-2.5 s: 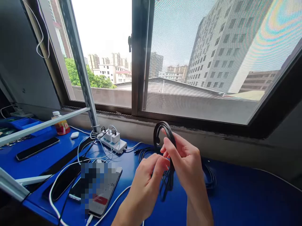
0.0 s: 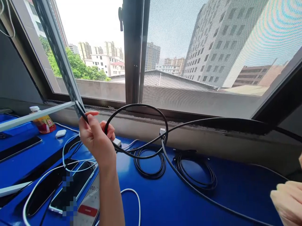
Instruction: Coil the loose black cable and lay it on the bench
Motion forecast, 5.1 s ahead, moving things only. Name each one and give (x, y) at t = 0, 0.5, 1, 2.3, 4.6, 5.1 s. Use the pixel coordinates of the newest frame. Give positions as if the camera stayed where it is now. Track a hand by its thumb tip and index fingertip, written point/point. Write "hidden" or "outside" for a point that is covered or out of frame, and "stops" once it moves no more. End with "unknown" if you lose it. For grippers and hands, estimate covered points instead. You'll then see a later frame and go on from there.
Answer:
black cable with connectors: (163, 135) (160, 138) (155, 152) (163, 144) (198, 178) (187, 164)
left hand: (89, 115)/(100, 117) (70, 117)/(80, 120) (94, 115)/(105, 118) (109, 114)/(110, 116) (128, 116)/(127, 119) (141, 128)/(152, 141)

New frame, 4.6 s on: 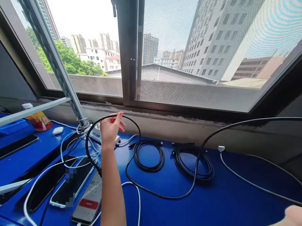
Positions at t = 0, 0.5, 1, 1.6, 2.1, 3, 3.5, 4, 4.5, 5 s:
black cable with connectors: (196, 169) (185, 157) (174, 153) (165, 147) (182, 142) (184, 135) (199, 128) (188, 123) (183, 134) (182, 136)
left hand: (124, 111)/(124, 114) (138, 123)/(150, 136) (149, 112)/(149, 137) (146, 109)/(151, 134) (166, 130)/(159, 119) (160, 119)/(160, 132) (188, 134)/(199, 149) (161, 108)/(163, 125) (175, 115)/(165, 130) (166, 107)/(163, 132)

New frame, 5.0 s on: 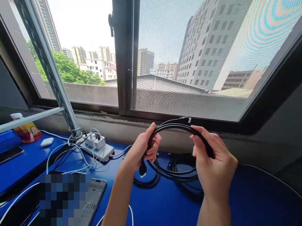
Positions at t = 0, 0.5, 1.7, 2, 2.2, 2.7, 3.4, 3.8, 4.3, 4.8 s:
black cable with connectors: (176, 149) (181, 147) (177, 158) (167, 172) (152, 176) (145, 176) (148, 179) (151, 174) (146, 167) (145, 166)
left hand: (158, 120)/(157, 145) (165, 122)/(166, 125) (156, 123)/(157, 144) (146, 129)/(135, 155) (135, 139)/(129, 161) (130, 146)/(128, 167) (131, 151)/(128, 173) (140, 160)/(134, 173) (137, 166)/(132, 161) (133, 168)/(131, 158)
right hand: (193, 134)/(188, 127) (197, 133)/(191, 129) (184, 137)/(191, 143) (173, 150)/(184, 166) (150, 154)/(165, 170) (142, 155)/(142, 167) (141, 158)/(145, 149) (149, 152)/(153, 149) (149, 152)/(153, 152) (153, 154)/(154, 153)

